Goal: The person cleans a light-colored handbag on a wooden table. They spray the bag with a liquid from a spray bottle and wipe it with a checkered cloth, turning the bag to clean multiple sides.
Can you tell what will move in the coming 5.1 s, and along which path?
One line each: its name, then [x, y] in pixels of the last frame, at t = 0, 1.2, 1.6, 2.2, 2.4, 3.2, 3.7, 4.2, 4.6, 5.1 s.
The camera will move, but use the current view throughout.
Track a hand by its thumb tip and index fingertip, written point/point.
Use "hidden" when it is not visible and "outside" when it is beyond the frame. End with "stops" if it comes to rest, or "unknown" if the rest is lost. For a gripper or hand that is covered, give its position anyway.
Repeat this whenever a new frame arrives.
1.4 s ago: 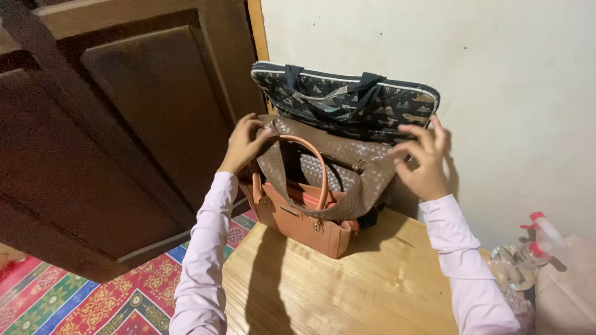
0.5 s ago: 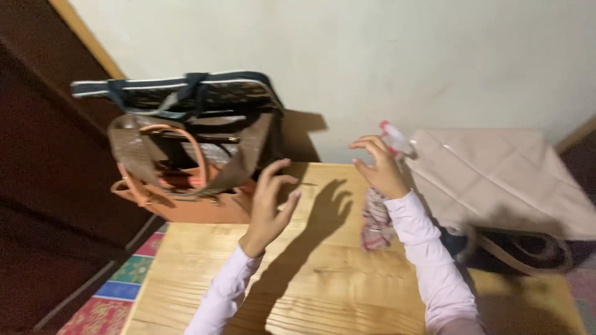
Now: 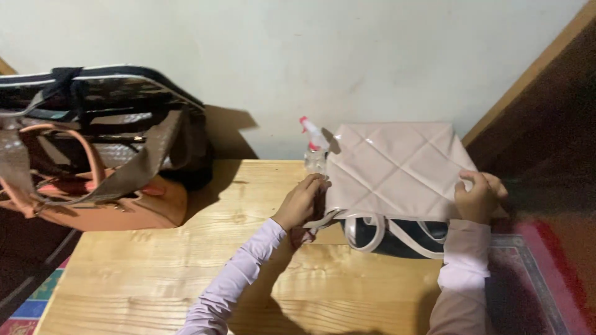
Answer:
beige quilted handbag: [399, 173] [454, 192] [387, 233] [279, 229] [277, 221] [278, 215] [282, 210] [273, 213] stops
clear spray bottle with red nozzle: [316, 152] [316, 152] [316, 152] [316, 152] [316, 152] [341, 132] [392, 158] [384, 207] [364, 253] [343, 255]
left hand: [316, 199]/[328, 185] [379, 189]/[386, 173] [257, 220]/[270, 204] [164, 218]/[173, 211] [177, 219]/[159, 210] [236, 255]/[241, 242] [246, 140]/[229, 117] [224, 253]/[198, 235] [228, 259]/[220, 242] [232, 254]/[225, 250]
right hand: [460, 183]/[460, 175] [555, 191]/[576, 184] unknown

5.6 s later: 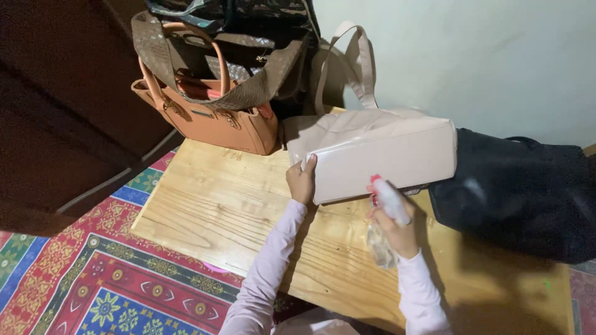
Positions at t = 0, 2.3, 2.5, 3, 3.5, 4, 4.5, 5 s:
clear spray bottle with red nozzle: [386, 226] [451, 230] stops
red and white checkered cloth: hidden [404, 183] [399, 187] [374, 207] [350, 207] [350, 219] [364, 216] [367, 215]
left hand: [313, 156]/[314, 169] [298, 144]/[305, 154] [297, 147]/[305, 156] [306, 157]/[305, 174] [309, 161]/[313, 174] [311, 160]/[316, 171] [312, 168]/[314, 176] [310, 159]/[318, 170]
right hand: [372, 211]/[372, 184] [378, 199]/[386, 194] [375, 204]/[384, 205] [411, 171]/[413, 172] [360, 169]/[375, 150] [346, 181]/[359, 160] [302, 197]/[314, 168] [301, 190]/[315, 161]

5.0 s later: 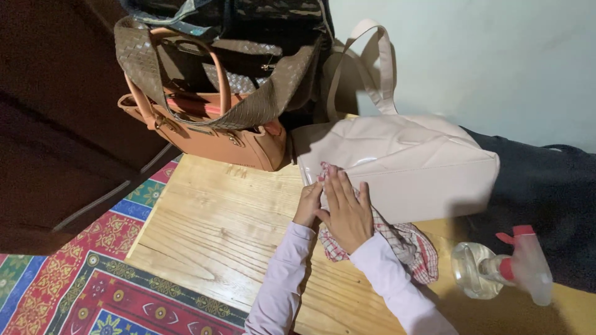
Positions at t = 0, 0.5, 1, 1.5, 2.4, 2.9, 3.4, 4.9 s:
beige quilted handbag: [398, 167] [399, 167] [398, 166] [397, 167] [390, 172] [387, 174] [385, 172] [383, 171]
red and white checkered cloth: [389, 244] [387, 241] [390, 241] [391, 249] [408, 244] [393, 234] [384, 234] [376, 242]
left hand: [321, 174]/[330, 187] [323, 177]/[329, 189] [322, 173]/[328, 186] [322, 174]/[330, 186] [316, 176]/[328, 186] [320, 176]/[333, 185] [327, 180]/[320, 197] [325, 182]/[326, 196]
right hand: [312, 213]/[327, 179] [315, 207]/[328, 175] [319, 216]/[324, 187] [327, 250]/[330, 219] [362, 192]/[382, 168] [406, 179]/[441, 160] [395, 171]/[428, 151] [408, 190]/[448, 181]

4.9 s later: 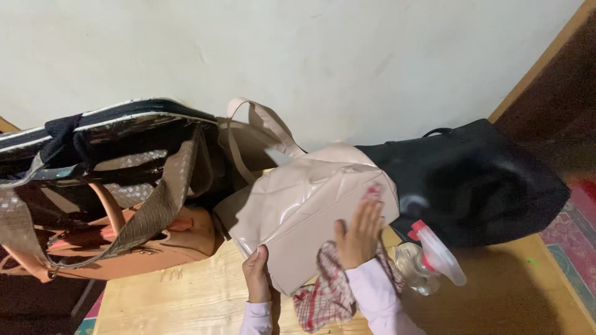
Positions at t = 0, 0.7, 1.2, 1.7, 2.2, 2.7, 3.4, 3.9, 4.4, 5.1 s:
red and white checkered cloth: [332, 284] [333, 285] [334, 289] [343, 286] [346, 283] [348, 278] [312, 315] [330, 300] [354, 282] [315, 330]
left hand: [264, 246]/[271, 259] [265, 246]/[274, 254] [265, 245]/[274, 251] [264, 243]/[274, 252] [266, 244]/[277, 247] [267, 242]/[278, 247] [263, 240]/[276, 243] [266, 243]/[277, 250] [268, 241]/[279, 253] [262, 242]/[274, 243]
right hand: [339, 221]/[367, 199] [327, 224]/[351, 193] [344, 219]/[376, 198] [355, 212]/[386, 195] [362, 206]/[392, 191] [360, 198]/[387, 178] [268, 281]/[269, 242] [306, 239]/[311, 208] [363, 201]/[389, 183] [266, 299]/[264, 255]

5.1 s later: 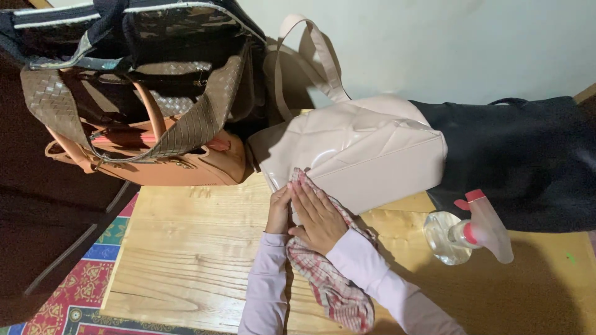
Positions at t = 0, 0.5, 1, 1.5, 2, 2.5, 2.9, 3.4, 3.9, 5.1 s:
red and white checkered cloth: [328, 270] [364, 244] [336, 267] [367, 228] [330, 264] [360, 232] [352, 240] [357, 242] [361, 236] [353, 248]
left hand: [290, 180]/[301, 184] [293, 179]/[303, 184] [290, 180]/[302, 184] [293, 181]/[304, 186] [290, 181]/[301, 185] [292, 182]/[302, 189] [293, 182]/[304, 188] [294, 183]/[304, 190] [294, 183]/[303, 190] [305, 200]/[310, 193]
right hand: [285, 234]/[291, 193] [358, 172]/[381, 144] [287, 227]/[289, 192] [401, 161]/[432, 145] [294, 213]/[301, 182] [380, 161]/[408, 138] [337, 181]/[344, 156] [356, 171]/[365, 151] [377, 158]/[382, 143] [343, 181]/[336, 170]

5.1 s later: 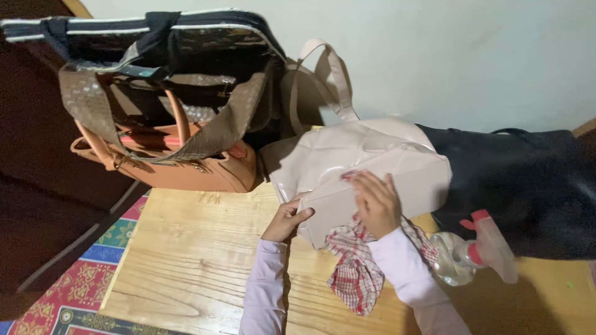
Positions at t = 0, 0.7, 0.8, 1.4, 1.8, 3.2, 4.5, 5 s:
red and white checkered cloth: [359, 259] [359, 254] [358, 254] [357, 256] [358, 257] [366, 252] [328, 292] [366, 258]
left hand: [313, 210]/[318, 204] [314, 214]/[319, 205] [314, 214]/[319, 205] [314, 216]/[318, 205] [314, 215]/[318, 203] [314, 215]/[319, 203] [286, 185]/[309, 193] [306, 200]/[314, 186]
right hand: [351, 193]/[345, 182] [371, 183]/[370, 168] [362, 188]/[361, 171] [368, 189]/[363, 174] [362, 190]/[361, 172] [398, 176]/[411, 157] [289, 258]/[289, 219] [369, 186]/[386, 161]

